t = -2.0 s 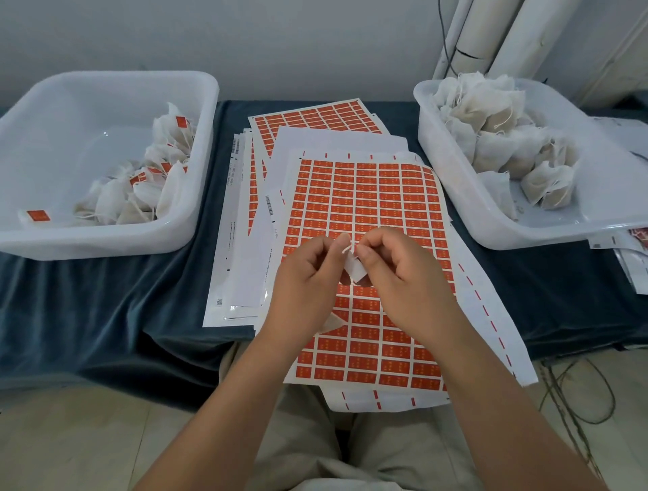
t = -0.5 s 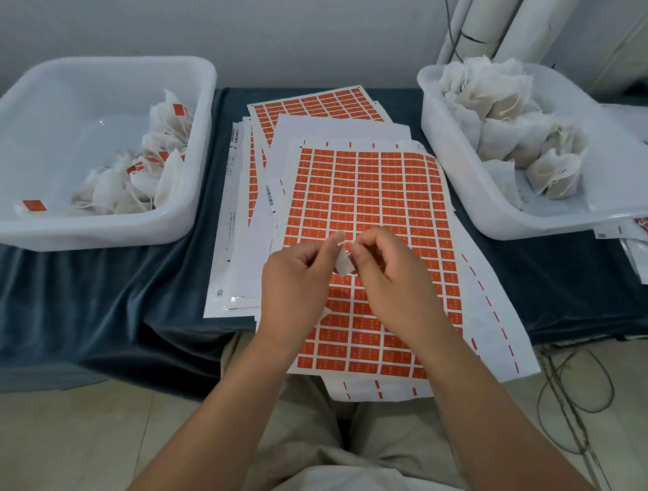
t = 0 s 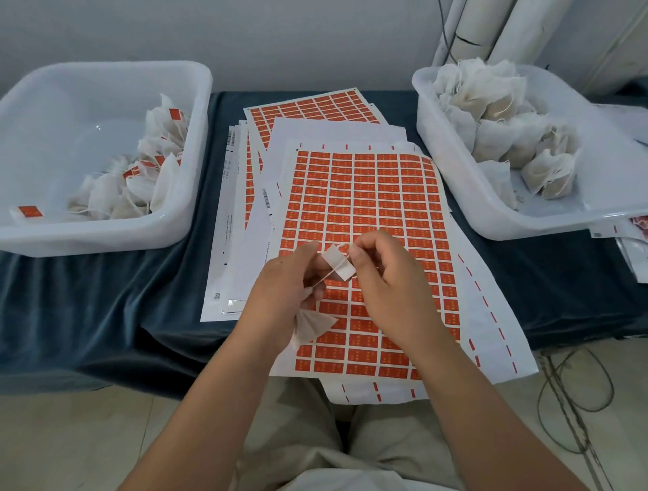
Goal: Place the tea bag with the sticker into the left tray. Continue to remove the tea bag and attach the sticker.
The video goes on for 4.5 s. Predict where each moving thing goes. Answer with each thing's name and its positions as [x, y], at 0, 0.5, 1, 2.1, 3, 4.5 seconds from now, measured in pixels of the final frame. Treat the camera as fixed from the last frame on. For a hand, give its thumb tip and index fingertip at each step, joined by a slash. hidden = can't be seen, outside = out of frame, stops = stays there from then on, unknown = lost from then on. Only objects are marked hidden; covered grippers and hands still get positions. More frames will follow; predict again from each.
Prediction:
white tea bag with string: [312, 326] [311, 328] [308, 318] [308, 311] [160, 145] [140, 142]
white tea bag with string: [548, 173] [548, 173] [548, 173] [548, 173] [548, 173] [548, 134]
small orange sticker: [339, 263] [346, 271] [337, 258] [333, 245] hidden [148, 138]
left hand: [310, 241]/[336, 263] [342, 259]/[347, 268] [324, 242]/[337, 249] [320, 236]/[331, 248] [176, 134]/[179, 150] [351, 257]/[345, 257]
right hand: [349, 246]/[348, 247] [347, 243]/[342, 248] [356, 230]/[332, 245] [361, 237]/[331, 257] [340, 269]/[330, 291] [557, 138]/[581, 158]

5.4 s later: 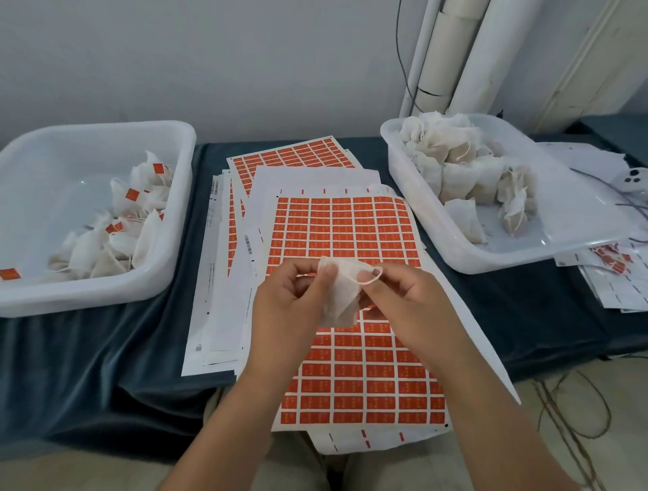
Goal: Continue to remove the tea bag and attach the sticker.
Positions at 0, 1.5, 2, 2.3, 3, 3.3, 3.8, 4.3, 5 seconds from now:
white tea bag with string: [342, 292] [323, 333] [323, 329] [331, 340] hidden hidden hidden [331, 320] [326, 338]
sheet of orange stickers: [349, 301] [349, 301] [349, 301] [349, 301] [341, 299] [341, 300] [336, 302] [332, 302] [336, 307]
small orange sticker: hidden hidden hidden [272, 304] [278, 297] [277, 297] [273, 301] [295, 280] [302, 270]
left hand: [329, 259]/[326, 264] [324, 289]/[333, 314] [292, 281]/[307, 289] [237, 268]/[243, 267] [264, 298]/[269, 304] [263, 302]/[267, 307] [264, 302]/[269, 313] [253, 302]/[261, 307] [290, 273]/[304, 274]
right hand: [360, 269]/[352, 275] [373, 260]/[346, 267] [378, 251]/[356, 269] [339, 268]/[323, 285] [272, 297]/[277, 278] [280, 316]/[277, 304] [268, 306]/[275, 306] [306, 264]/[300, 278] [336, 274]/[318, 268]

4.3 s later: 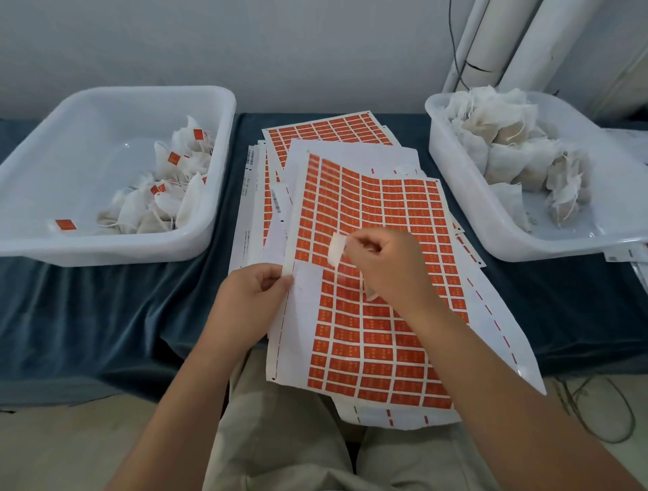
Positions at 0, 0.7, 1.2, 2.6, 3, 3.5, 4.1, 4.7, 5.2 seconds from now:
white tea bag with string: [370, 292] [362, 309] [368, 299] [363, 315] [350, 333] [342, 337] [339, 341] [343, 344] [354, 349]
small orange sticker: [337, 249] [347, 239] [363, 262] [381, 271] [376, 272] [378, 287] [380, 292] [367, 280] [370, 277]
left hand: [289, 271]/[296, 276] [331, 243]/[344, 245] [354, 255]/[358, 268] [362, 255]/[379, 279] [368, 268]/[377, 275] [379, 268]/[379, 294] [379, 269]/[375, 297] [360, 260]/[365, 291] [368, 275]/[373, 280]
right hand: [346, 236]/[339, 249] [377, 248]/[359, 240] [377, 256]/[380, 210] [385, 253]/[370, 240] [387, 258]/[370, 242] [380, 260]/[373, 248] [386, 254]/[377, 260] [370, 276]/[368, 295] [370, 285]/[369, 284]

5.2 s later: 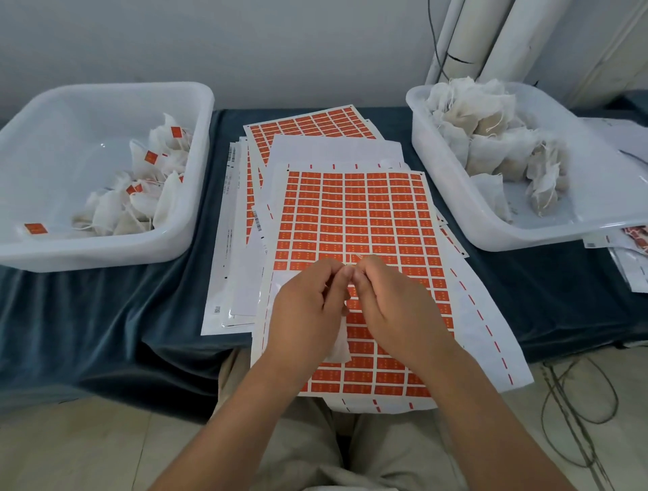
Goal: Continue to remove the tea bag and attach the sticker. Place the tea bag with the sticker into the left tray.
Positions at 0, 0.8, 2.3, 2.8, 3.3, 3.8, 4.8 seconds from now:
white tea bag with string: [339, 344] [341, 334] hidden [148, 156] stops
white tea bag with string: [544, 191] [544, 191] [544, 191] [546, 195] [522, 156] [367, 282] [336, 268]
left hand: [348, 269]/[355, 274] [338, 255]/[353, 270] [175, 91]/[180, 94] [364, 259]/[359, 276] [366, 269]/[360, 273] [368, 250]/[371, 245] [348, 254]/[356, 265]
right hand: [351, 279]/[351, 278] [359, 262]/[346, 280] [412, 210]/[406, 217] [534, 189]/[556, 194] [539, 154]/[522, 165] [365, 267]/[368, 289] [408, 238]/[392, 262]

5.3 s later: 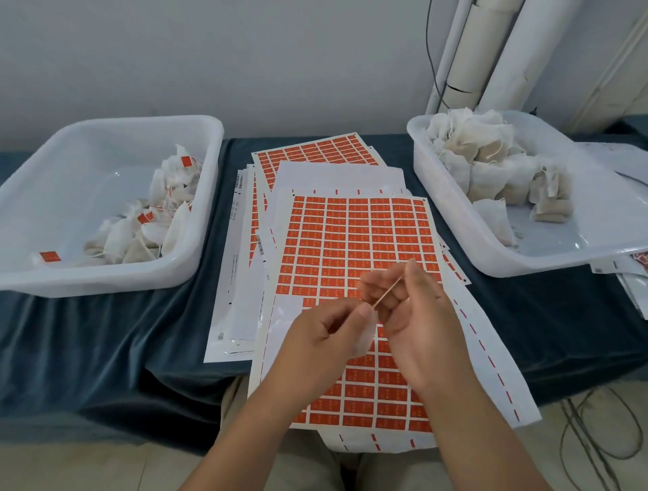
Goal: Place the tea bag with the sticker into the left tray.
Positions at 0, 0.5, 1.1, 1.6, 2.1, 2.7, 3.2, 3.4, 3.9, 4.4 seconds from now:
white tea bag with string: [363, 332] [378, 333] hidden hidden hidden [371, 329] [352, 342] [356, 344] [364, 338] [363, 339]
small orange sticker: [290, 290] [290, 290] [300, 288] [299, 287] [302, 283] [337, 261] [339, 266] [318, 267] [359, 281] [364, 279]
left hand: [362, 296]/[374, 317] [256, 251]/[254, 256] [304, 295]/[297, 276] [297, 292]/[292, 279] [291, 285]/[271, 250] [279, 293]/[255, 258] [328, 274]/[338, 267] [308, 269]/[320, 271] [350, 273]/[352, 280] [355, 271]/[356, 281]
right hand: [406, 262]/[375, 274] [387, 260]/[372, 281] [304, 280]/[306, 266] [299, 299]/[295, 279] [300, 289]/[299, 275] [349, 247]/[342, 253] [353, 257]/[345, 268] [362, 265]/[339, 266] [379, 271]/[365, 277] [370, 260]/[356, 269]

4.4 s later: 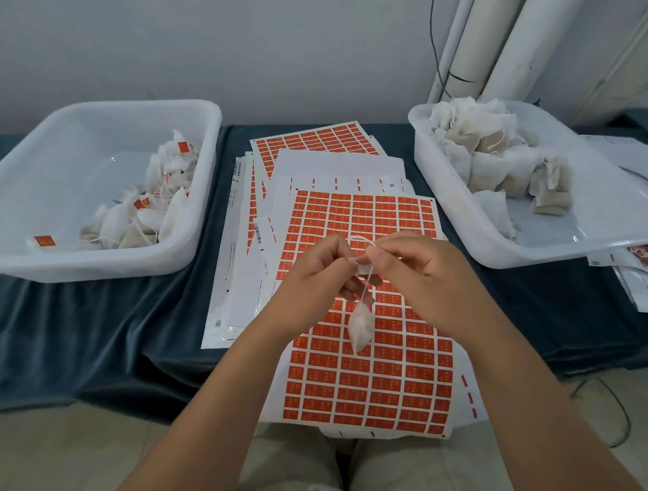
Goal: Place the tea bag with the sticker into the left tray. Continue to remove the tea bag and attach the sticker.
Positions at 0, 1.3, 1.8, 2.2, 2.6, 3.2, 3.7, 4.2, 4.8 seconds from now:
white tea bag with string: [360, 326] [344, 321] [340, 329] [339, 329] [341, 328] [341, 328] [339, 326] [161, 177] [164, 174]
small orange sticker: [362, 267] [362, 268] [363, 281] [364, 282] [355, 273] [359, 271] [341, 271] [130, 85] hidden
left hand: [353, 259]/[354, 269] [347, 250]/[366, 264] [362, 271]/[367, 288] [360, 264]/[364, 276] [348, 259]/[355, 263] [351, 257]/[362, 264] [330, 264]/[339, 273] [126, 85]/[133, 94] [137, 120]/[160, 124]
right hand: [369, 247]/[355, 256] [364, 247]/[362, 252] [361, 249]/[354, 262] [368, 241]/[351, 252] [362, 264]/[354, 275] [367, 265]/[356, 281] [359, 266]/[341, 274] [353, 284]/[345, 292] [354, 280]/[344, 288]

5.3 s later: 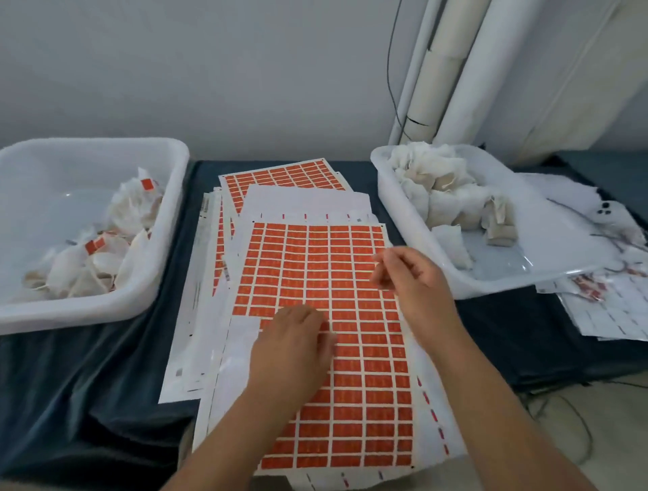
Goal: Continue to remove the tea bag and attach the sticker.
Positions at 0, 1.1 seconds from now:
beige tea bag with string: [501, 234] [492, 259]
right hand: [386, 247]/[374, 262] [478, 243]/[489, 245]

